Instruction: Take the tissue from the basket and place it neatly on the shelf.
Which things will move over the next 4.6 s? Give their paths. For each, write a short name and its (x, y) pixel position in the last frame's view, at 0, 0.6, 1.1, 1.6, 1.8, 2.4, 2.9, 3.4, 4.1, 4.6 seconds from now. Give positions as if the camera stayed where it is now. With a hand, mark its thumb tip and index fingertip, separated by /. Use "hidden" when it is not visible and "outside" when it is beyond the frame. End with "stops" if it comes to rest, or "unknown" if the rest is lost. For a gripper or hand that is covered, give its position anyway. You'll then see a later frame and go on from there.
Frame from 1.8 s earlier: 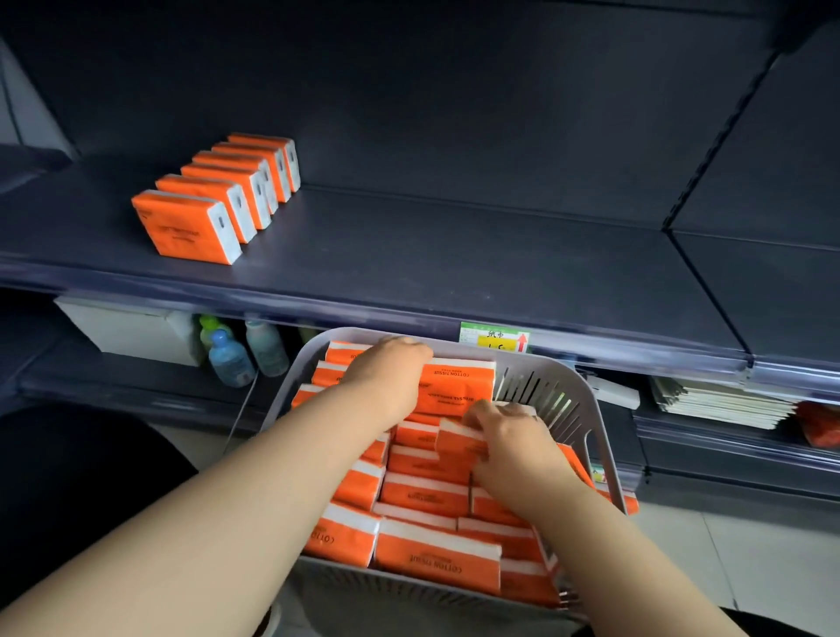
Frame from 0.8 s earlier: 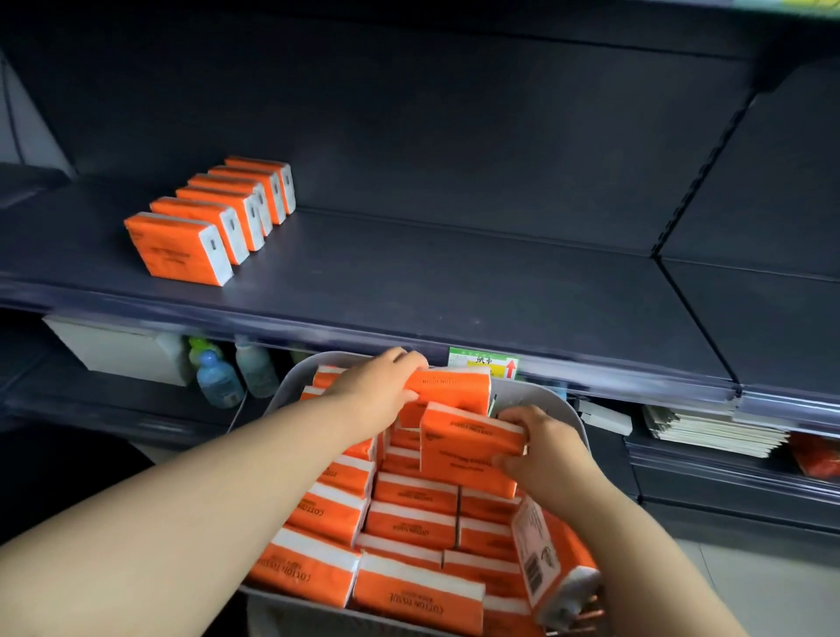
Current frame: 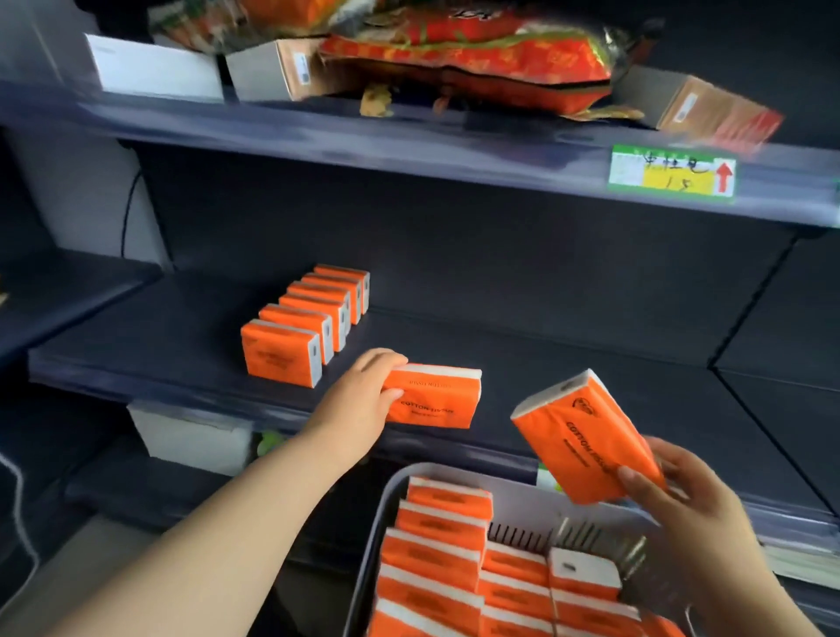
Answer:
orange tissue pack: (587, 439) (463, 289) (413, 302) (413, 296) (411, 293) (401, 290) (400, 281) stops
orange tissue pack: (432, 395) (408, 340) (413, 331) (409, 328) (405, 322) (403, 325) (390, 310) stops
left hand: (397, 385)/(404, 354) (375, 327)/(385, 302) (388, 333)/(395, 316) (397, 306)/(395, 297) (404, 326)/(405, 326) (390, 340)/(400, 335) (385, 321)/(392, 315) (390, 334)/(397, 317) (387, 335)/(395, 321) (417, 379)/(433, 358)
right hand: (617, 474)/(627, 445) (474, 283)/(474, 273) (427, 291)/(425, 276) (429, 288)/(428, 278) (425, 287)/(423, 282) (413, 290)/(414, 287) (383, 301)/(386, 283) (383, 296)/(385, 279) (393, 296)/(402, 274) (457, 386)/(467, 354)

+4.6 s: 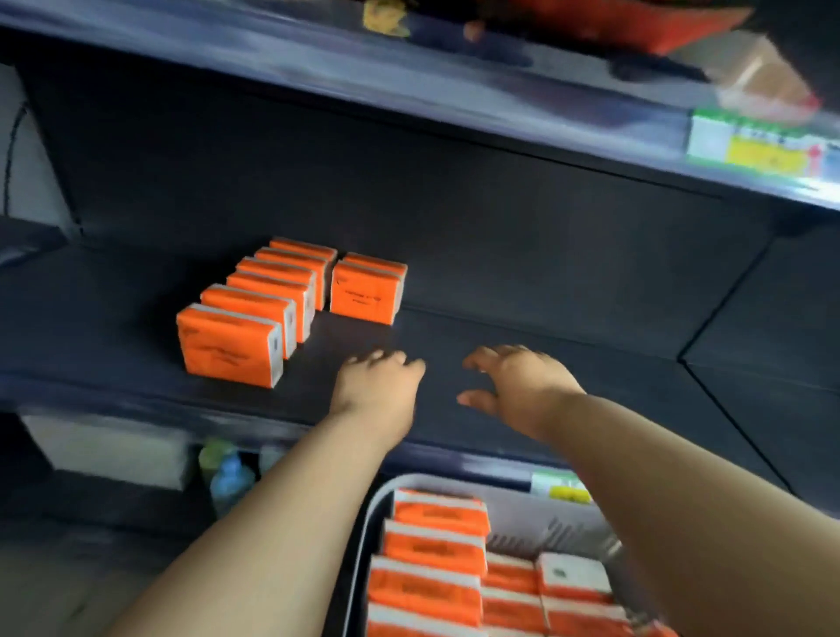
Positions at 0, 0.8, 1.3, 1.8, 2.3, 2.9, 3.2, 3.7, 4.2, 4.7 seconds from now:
orange tissue pack: (441, 512) (441, 512) (440, 516) (445, 520) (508, 553) (545, 523) (556, 484) (495, 378) (389, 312) (363, 299)
orange tissue pack: (434, 546) (434, 546) (432, 552) (435, 555) (465, 566) (483, 525) (480, 474) (414, 380) (369, 361) (370, 345)
left hand: (406, 383)/(423, 357) (410, 520)/(428, 502) (381, 523)/(406, 510) (401, 538)/(413, 514) (435, 555)/(451, 519) (466, 498)/(475, 471) (452, 445)/(462, 400) (385, 352)/(388, 311) (334, 331)/(340, 313) (326, 313)/(344, 292)
right hand: (455, 392)/(462, 353) (529, 549)/(509, 514) (481, 533)/(463, 492) (484, 536)/(467, 508) (539, 582)/(525, 533) (573, 539)/(567, 500) (579, 497)/(583, 464) (522, 392)/(527, 361) (419, 313)/(417, 293) (397, 299)/(394, 283)

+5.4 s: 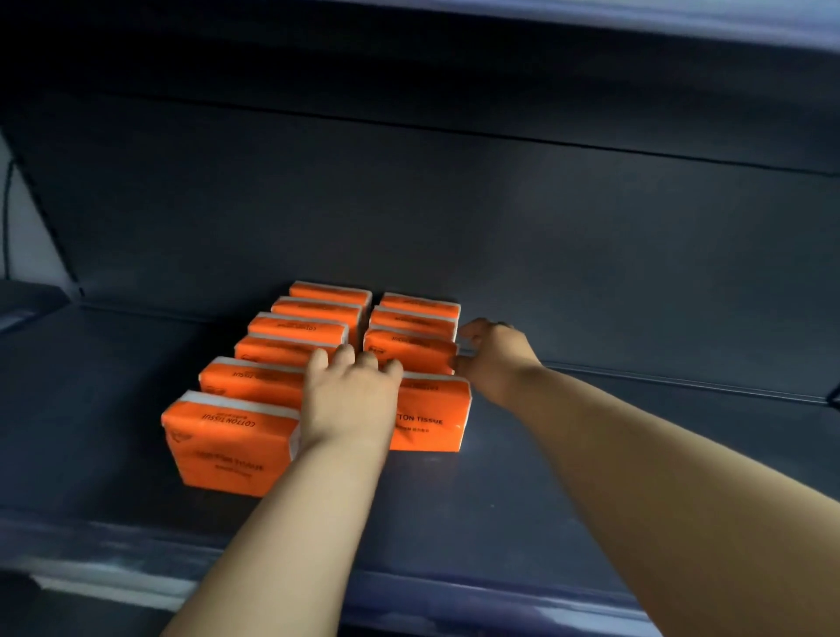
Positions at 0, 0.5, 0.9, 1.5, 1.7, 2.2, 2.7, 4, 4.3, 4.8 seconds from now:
orange tissue pack: (417, 412) (409, 397) (406, 392) (407, 390) (403, 374) (393, 366) stops
orange tissue pack: outside outside outside outside outside outside outside outside outside (458, 438)
orange tissue pack: outside outside outside outside outside outside outside outside outside (437, 552)
left hand: (374, 380)/(394, 341) (377, 359)/(383, 342) (376, 353)/(385, 326) (402, 362)/(415, 324) (431, 398)/(449, 360) outside outside outside outside/(542, 562) (376, 492)/(400, 441)
right hand: (449, 355)/(460, 326) (449, 343)/(448, 329) (458, 342)/(442, 331) (460, 344)/(455, 326) (484, 388)/(468, 369) (645, 632)/(635, 636) outside outside (722, 636)/(716, 628) (499, 434)/(482, 408)

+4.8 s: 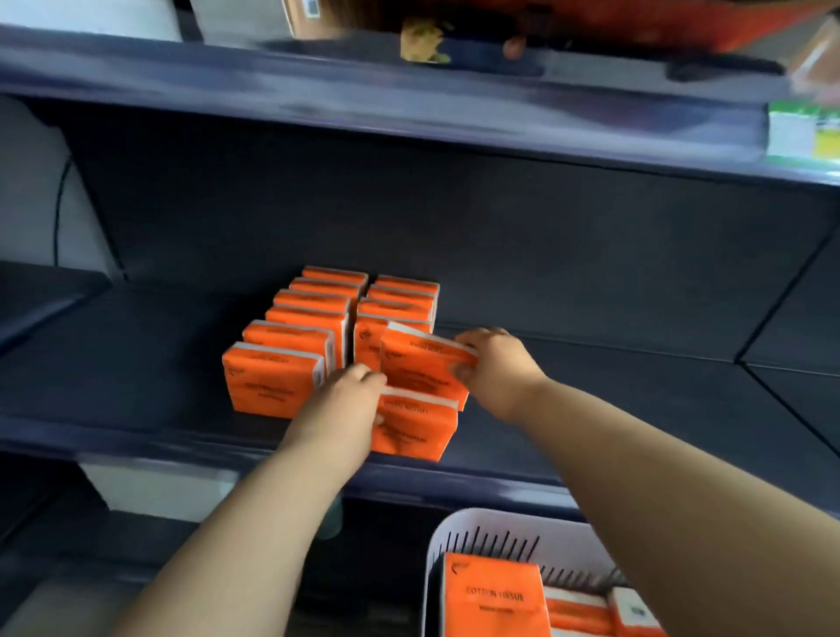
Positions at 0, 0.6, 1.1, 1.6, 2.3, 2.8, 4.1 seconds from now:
orange tissue pack: (427, 363) (391, 360) (374, 347) (379, 343) (375, 341) (378, 341) (386, 349)
orange tissue pack: (411, 423) (408, 424) (392, 402) (377, 388) (374, 388) (370, 388) (375, 393)
left hand: (373, 401)/(389, 370) (393, 398)/(409, 375) (373, 382)/(389, 366) (356, 367)/(373, 354) (374, 371)/(384, 345) (376, 372)/(385, 350) (474, 630)/(471, 608)
right hand: (456, 364)/(447, 350) (416, 361)/(413, 340) (406, 348)/(400, 326) (398, 347)/(399, 330) (398, 345)/(387, 331) (401, 350)/(392, 329) outside/(579, 626)

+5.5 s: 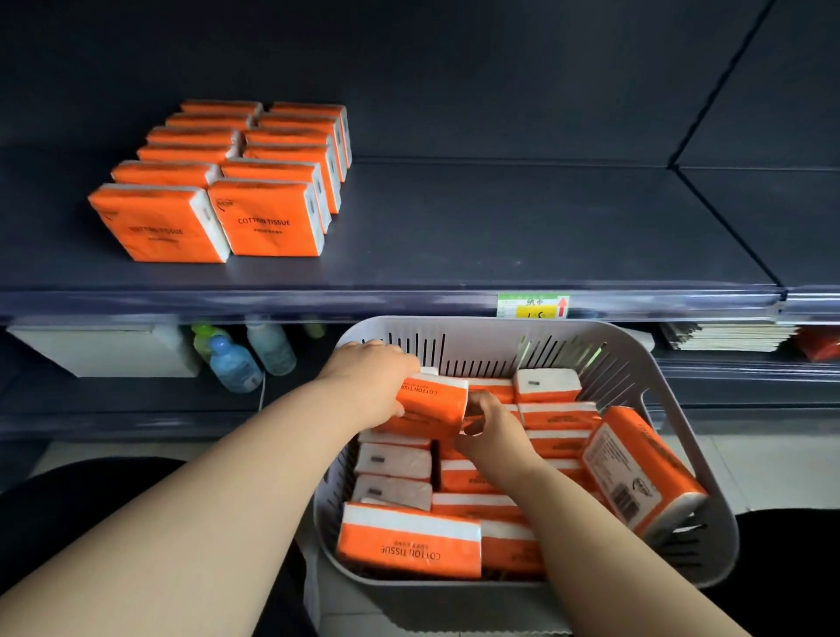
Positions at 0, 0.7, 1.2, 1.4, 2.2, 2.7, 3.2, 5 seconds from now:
orange tissue pack: (423, 406) (426, 357) (427, 379) (417, 366) (420, 391) (416, 415) (423, 329) (399, 202)
orange tissue pack: (409, 541) (409, 541) (409, 526) (411, 483) (504, 427) (503, 421) (535, 313) (379, 132)
left hand: (408, 405)/(416, 373) (408, 357)/(407, 319) (409, 380)/(405, 349) (401, 367)/(397, 330) (407, 389)/(403, 358) (393, 411)/(402, 381) (394, 316)/(399, 286) (372, 162)/(386, 155)
right hand: (449, 434)/(454, 401) (424, 433)/(420, 423) (416, 535)/(398, 477) (439, 492)/(427, 460) (512, 425)/(528, 379) (507, 429)/(509, 375) (558, 333)/(554, 301) (410, 119)/(399, 97)

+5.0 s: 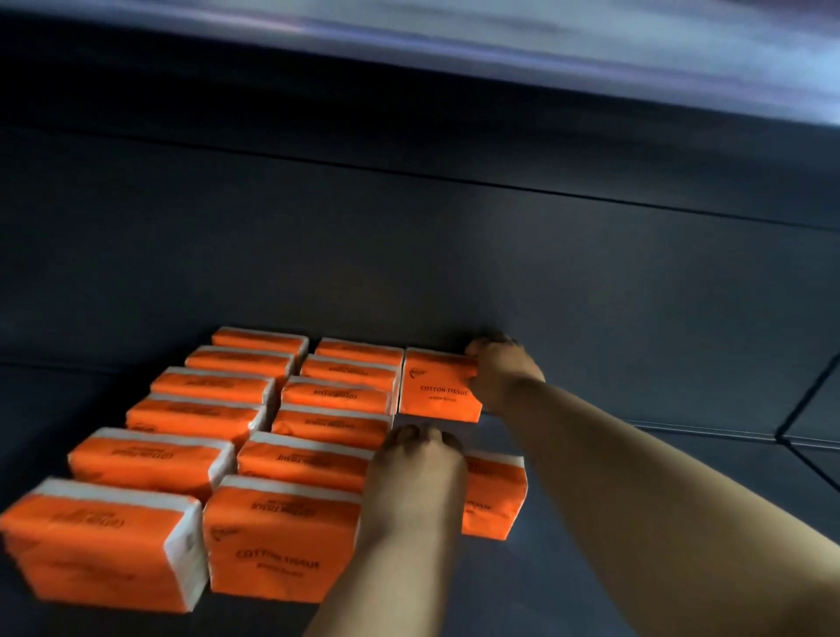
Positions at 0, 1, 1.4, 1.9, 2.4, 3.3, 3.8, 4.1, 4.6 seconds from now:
orange tissue pack: (470, 493) (448, 411) (450, 411) (447, 419) stops
orange tissue pack: (442, 385) (459, 371) stops
left hand: (446, 450)/(460, 432) (434, 367)/(435, 357) (438, 370)/(443, 353) outside/(505, 582) outside outside outside outside outside
right hand: (481, 373)/(466, 345) (499, 377)/(485, 364) (509, 385)/(487, 363) (614, 598)/(559, 531) outside unknown

